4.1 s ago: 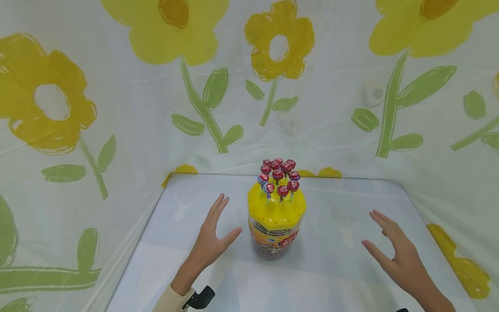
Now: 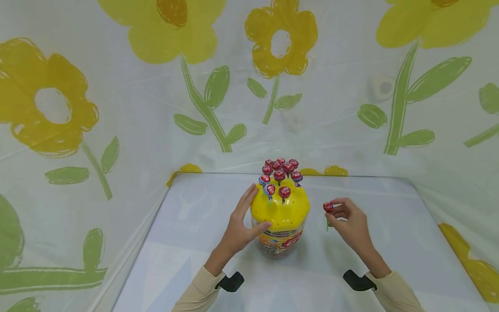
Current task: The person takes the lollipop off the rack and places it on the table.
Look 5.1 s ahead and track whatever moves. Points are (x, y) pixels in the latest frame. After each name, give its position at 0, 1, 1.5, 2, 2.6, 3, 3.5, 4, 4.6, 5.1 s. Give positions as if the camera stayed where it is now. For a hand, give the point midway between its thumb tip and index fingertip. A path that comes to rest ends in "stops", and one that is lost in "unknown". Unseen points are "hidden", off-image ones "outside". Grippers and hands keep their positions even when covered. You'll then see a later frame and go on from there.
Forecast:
red lollipop with green stick: (328, 209) (324, 228) stops
purple lollipop with yellow stick: (297, 178) (297, 178) (297, 178) (297, 178) (297, 178) (297, 178) (297, 178) (296, 178) (295, 177) (305, 166)
right hand: (327, 210) (325, 230) (327, 229) (328, 214) (324, 201) (318, 195) (310, 185) (298, 182) (296, 179) (305, 169)

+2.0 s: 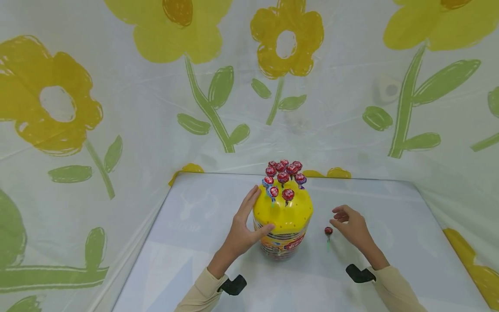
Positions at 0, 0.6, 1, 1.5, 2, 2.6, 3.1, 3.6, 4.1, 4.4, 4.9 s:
purple lollipop with yellow stick: (300, 179) (300, 179) (300, 179) (300, 179) (300, 180) (299, 179) (310, 168) (317, 180) (325, 190) (330, 198) (335, 211)
right hand: (331, 217) (327, 204) (322, 197) (314, 188) (302, 184) (300, 181) (309, 171) (317, 183) (326, 193) (330, 200) (335, 213)

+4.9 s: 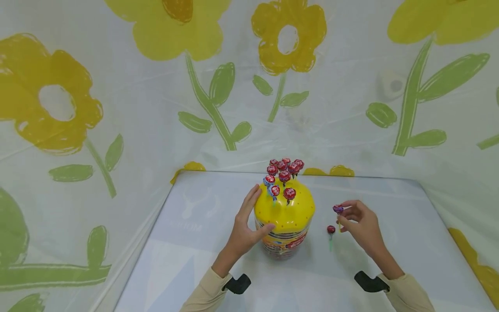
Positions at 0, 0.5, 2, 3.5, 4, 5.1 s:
purple lollipop with yellow stick: (338, 211) (341, 223) (345, 239) stops
red lollipop with yellow stick: (289, 195) (289, 195) (289, 195) (289, 195) (289, 196) (312, 187)
right hand: (338, 212) (341, 223) (346, 228) (300, 201) (289, 200) (313, 191)

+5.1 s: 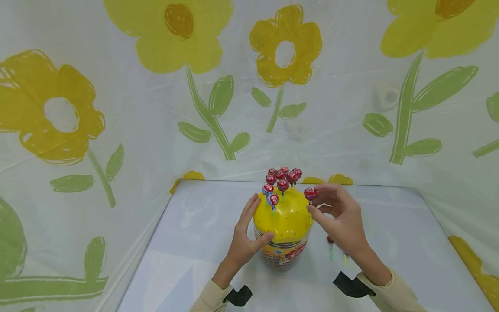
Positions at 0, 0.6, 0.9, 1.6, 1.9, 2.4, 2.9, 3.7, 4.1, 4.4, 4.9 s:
red lollipop with yellow stick: (310, 195) (330, 202) (340, 207) (355, 222) (356, 230) (360, 245) (359, 249) (354, 250) stops
right hand: (311, 199) (330, 206) (340, 213) (354, 226) (356, 233) (360, 248) (363, 251) (339, 211) (318, 200) (302, 195) (287, 193)

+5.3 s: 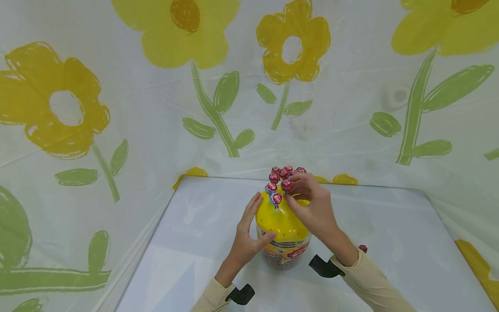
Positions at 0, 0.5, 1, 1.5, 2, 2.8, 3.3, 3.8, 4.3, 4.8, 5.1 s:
red lollipop with green stick: (286, 186) (291, 179) (304, 188) (323, 198) (335, 207) (355, 225) (365, 233) (369, 242) (369, 251) (375, 248) (375, 248)
right hand: (286, 189) (291, 183) (304, 191) (323, 203) (335, 212) (356, 229) (367, 236) (375, 247) (377, 257) (370, 238) (359, 220)

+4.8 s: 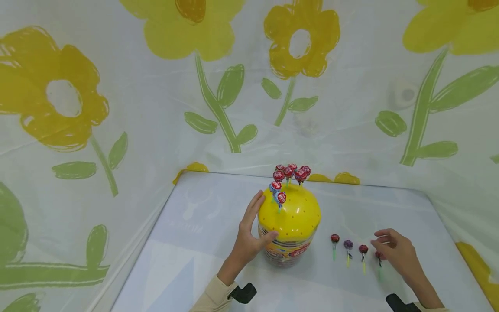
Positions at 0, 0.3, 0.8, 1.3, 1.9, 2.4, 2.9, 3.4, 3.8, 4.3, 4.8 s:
red lollipop with yellow stick: (300, 176) (300, 176) (300, 176) (300, 176) (302, 172) (305, 169) (315, 168) (328, 184) (339, 193) (351, 207) (371, 221)
right hand: (373, 239) (363, 221) (344, 202) (327, 192) (303, 177) (304, 170) (314, 170) (327, 186) (337, 197) (349, 211) (369, 225)

